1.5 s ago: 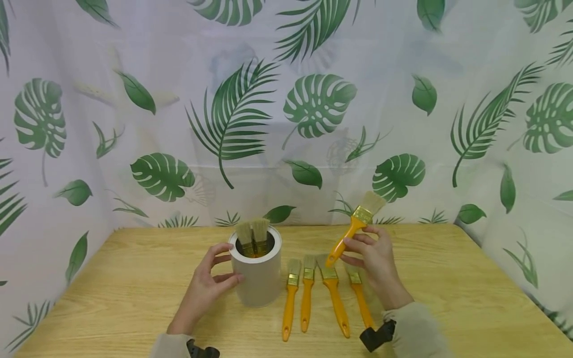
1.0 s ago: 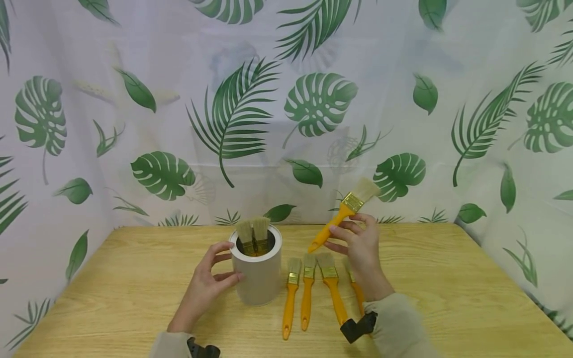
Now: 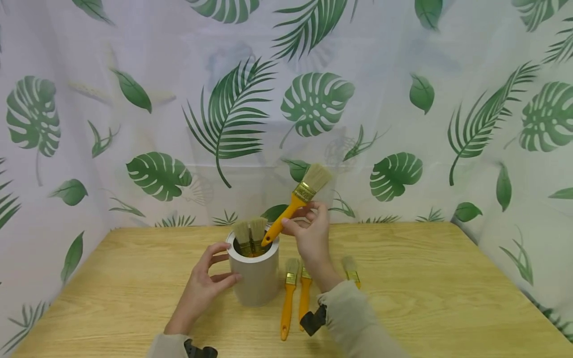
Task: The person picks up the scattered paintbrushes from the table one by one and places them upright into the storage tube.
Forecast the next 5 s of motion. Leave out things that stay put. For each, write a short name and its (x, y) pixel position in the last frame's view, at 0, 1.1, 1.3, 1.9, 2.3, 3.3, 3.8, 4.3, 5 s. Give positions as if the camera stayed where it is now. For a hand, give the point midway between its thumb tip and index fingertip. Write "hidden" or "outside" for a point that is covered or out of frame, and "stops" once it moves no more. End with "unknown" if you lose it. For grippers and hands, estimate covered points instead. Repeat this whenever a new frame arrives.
wide orange-handled paintbrush: (296, 204) (242, 246) stops
narrow orange-handled paintbrush: (356, 283) (356, 283) (356, 283) (356, 283) (356, 283) (357, 293) (359, 295) (358, 289) (360, 277)
right hand: (301, 208) (288, 228) (305, 227) (337, 238) (352, 252) (362, 281) (363, 283) (363, 277) (365, 262)

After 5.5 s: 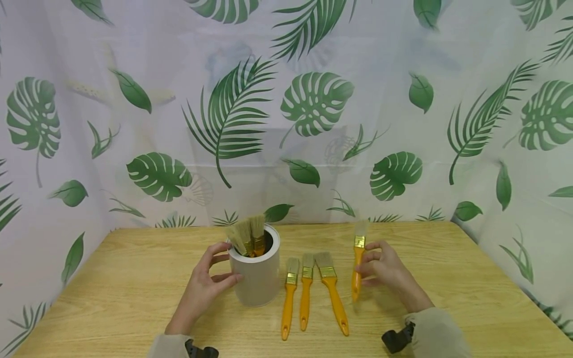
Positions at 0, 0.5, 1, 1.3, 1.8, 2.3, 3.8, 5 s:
narrow orange-handled paintbrush: (359, 260) (357, 243) (350, 226) (343, 220) (326, 211) (301, 209) hidden hidden
right hand: (363, 250) (360, 238) (355, 224) (346, 219) (330, 211) (308, 210) (294, 215) (336, 249)

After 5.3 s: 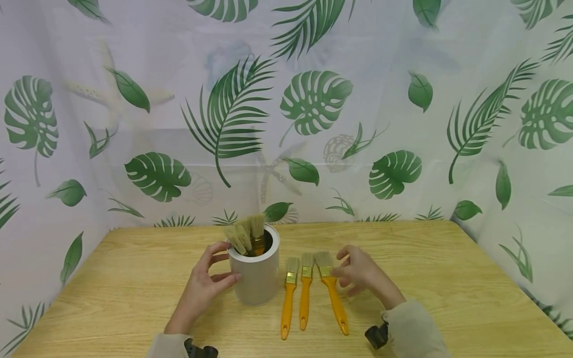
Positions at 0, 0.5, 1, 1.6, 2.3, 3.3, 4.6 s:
wide orange-handled paintbrush: (332, 289) (332, 289) (333, 289) (335, 287) (336, 271) (335, 225) (307, 202)
right hand: (339, 259) (342, 272) (341, 281) (342, 280) (343, 264) (342, 224) (313, 204)

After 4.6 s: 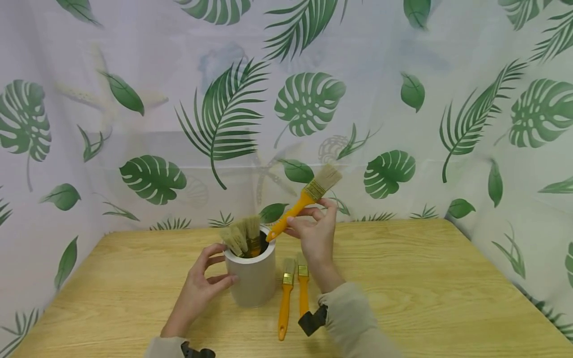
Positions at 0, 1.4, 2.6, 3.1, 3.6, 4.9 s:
wide orange-handled paintbrush: (303, 203) (258, 242) stops
narrow orange-handled paintbrush: (304, 289) (304, 289) (304, 289) (307, 289) (309, 285) (313, 239)
right hand: (308, 204) (305, 233) (314, 272) (315, 281) (316, 275) (320, 239)

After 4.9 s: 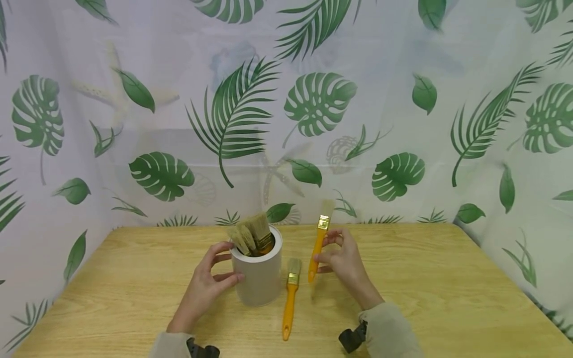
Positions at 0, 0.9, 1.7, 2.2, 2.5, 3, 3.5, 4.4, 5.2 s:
narrow orange-handled paintbrush: (320, 240) (309, 204) (273, 217) (252, 245) stops
narrow orange-handled paintbrush: (290, 297) (290, 297) (290, 297) (290, 297) (290, 297) (290, 297) (290, 297) (292, 295) (307, 270)
right hand: (326, 240) (312, 209) (285, 225) (288, 224) (310, 223) (316, 242) (313, 266) (304, 290) (315, 260)

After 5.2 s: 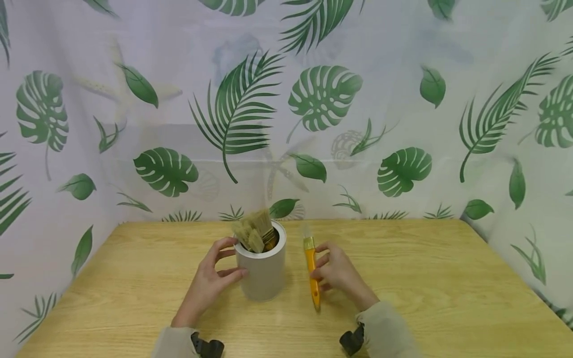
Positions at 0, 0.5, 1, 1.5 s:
narrow orange-handled paintbrush: (312, 266) (316, 250) (320, 229) (316, 205)
right hand: (319, 256) (325, 244) (326, 227) (320, 209)

